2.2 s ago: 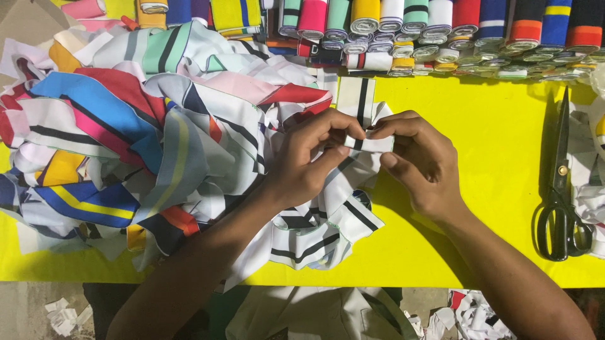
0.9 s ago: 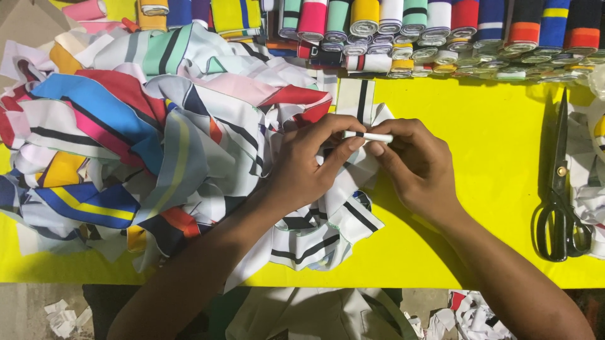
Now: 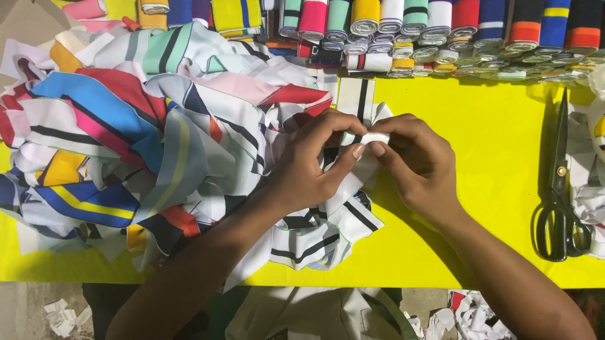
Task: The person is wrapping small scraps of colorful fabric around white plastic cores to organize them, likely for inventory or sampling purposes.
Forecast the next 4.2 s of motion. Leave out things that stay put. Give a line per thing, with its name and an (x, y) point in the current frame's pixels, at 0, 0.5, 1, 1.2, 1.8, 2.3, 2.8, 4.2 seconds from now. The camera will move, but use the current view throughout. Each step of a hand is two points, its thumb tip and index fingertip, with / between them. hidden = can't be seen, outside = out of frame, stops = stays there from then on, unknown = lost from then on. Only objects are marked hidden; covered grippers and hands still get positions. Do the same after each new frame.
left hand: (359, 149)/(368, 129) (357, 146)/(360, 129) (353, 142)/(357, 129) (351, 140)/(357, 130) (335, 135)/(357, 132) (359, 142)/(361, 125) (359, 150)/(363, 136) (349, 139)/(358, 128)

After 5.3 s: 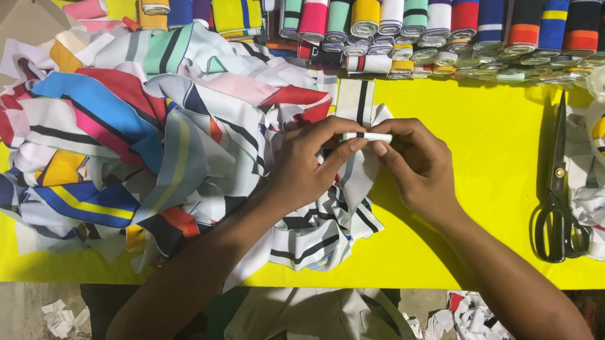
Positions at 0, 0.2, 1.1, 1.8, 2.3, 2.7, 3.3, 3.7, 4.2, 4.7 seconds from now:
left hand: (358, 142)/(365, 129) (359, 145)/(367, 131) (354, 148)/(364, 134) (360, 149)/(362, 117) (358, 143)/(362, 129) (363, 149)/(363, 122) (355, 149)/(361, 131) (345, 143)/(362, 133) (355, 145)/(360, 115) (355, 147)/(358, 131)

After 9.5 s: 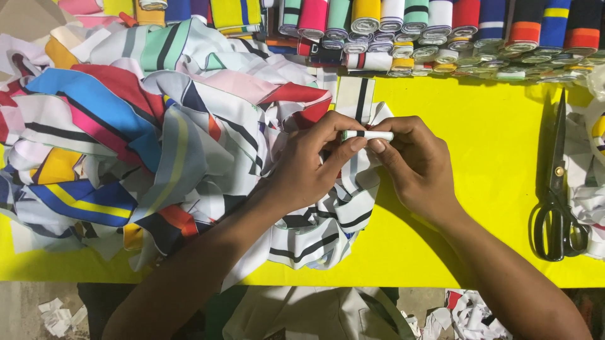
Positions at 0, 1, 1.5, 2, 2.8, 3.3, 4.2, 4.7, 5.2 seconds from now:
white fabric strip with black stripe: (367, 136) (369, 137) (369, 139) (371, 139) (367, 132) (373, 138) (368, 137) (406, 122) (478, 86)
left hand: (357, 144)/(362, 131) (357, 145)/(367, 129) (355, 143)/(367, 130) (361, 151)/(367, 132) (353, 136)/(360, 122) (355, 151)/(360, 132) (363, 149)/(365, 130) (377, 182)/(366, 170) (378, 193)/(372, 165)
right hand: (379, 147)/(375, 133) (380, 148)/(378, 132) (377, 147)/(376, 131) (381, 146)/(379, 131) (380, 143)/(376, 126) (389, 146)/(383, 128) (379, 143)/(373, 127) (424, 122)/(429, 107) (497, 94)/(513, 86)

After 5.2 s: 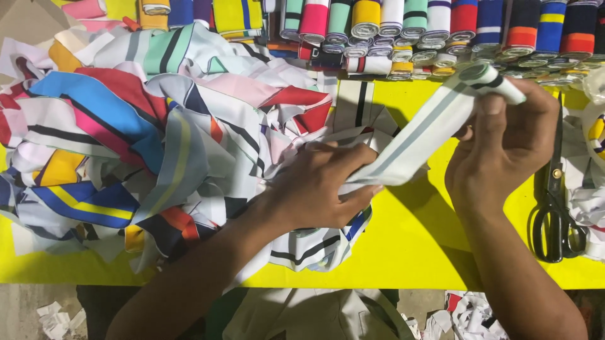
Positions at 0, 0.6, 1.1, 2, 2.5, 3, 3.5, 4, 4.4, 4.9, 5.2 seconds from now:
white fabric strip with black stripe: (477, 89) (476, 90) (374, 141) (365, 136) (370, 135) (374, 136) (366, 143) (370, 138) (370, 139) (372, 140) (373, 147)
left hand: (379, 193)/(373, 166) (402, 226)/(389, 191) (369, 160)/(370, 134) (361, 147)/(364, 129) (359, 144)/(363, 129) (360, 145)/(368, 127) (352, 149)/(360, 132) (368, 149)/(369, 120) (364, 149)/(367, 132) (366, 147)/(371, 126) (368, 162)/(370, 138)
right hand: (496, 97)/(511, 89) (491, 99)/(501, 91) (385, 147)/(385, 134) (380, 146)/(372, 130) (390, 143)/(379, 121) (385, 147)/(382, 130) (377, 150)/(373, 136) (384, 144)/(380, 121) (383, 148)/(376, 128) (385, 151)/(383, 132) (385, 154)/(383, 138)

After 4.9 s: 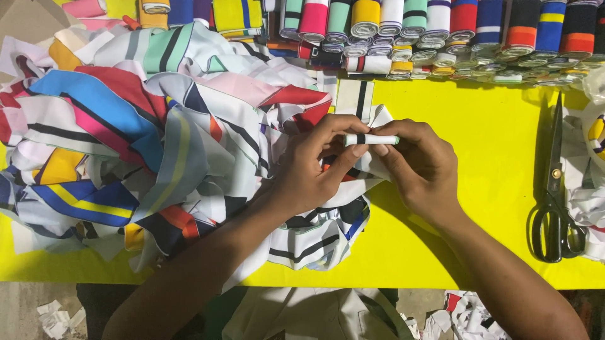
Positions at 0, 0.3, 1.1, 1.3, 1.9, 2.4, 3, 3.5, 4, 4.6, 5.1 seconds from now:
left hand: (364, 146)/(369, 126) (366, 161)/(367, 137) (357, 147)/(366, 130) (364, 151)/(371, 132) (359, 150)/(369, 127) (360, 150)/(369, 129) (357, 149)/(365, 129) (356, 149)/(369, 132) (359, 151)/(365, 124) (363, 148)/(368, 127) (366, 149)/(368, 132)
right hand: (383, 150)/(381, 131) (383, 153)/(381, 138) (384, 149)/(379, 126) (385, 148)/(378, 123) (387, 147)/(382, 126) (386, 149)/(380, 131) (387, 148)/(381, 129) (382, 151)/(374, 136) (385, 153)/(372, 142) (387, 141)/(380, 105) (384, 149)/(378, 130)

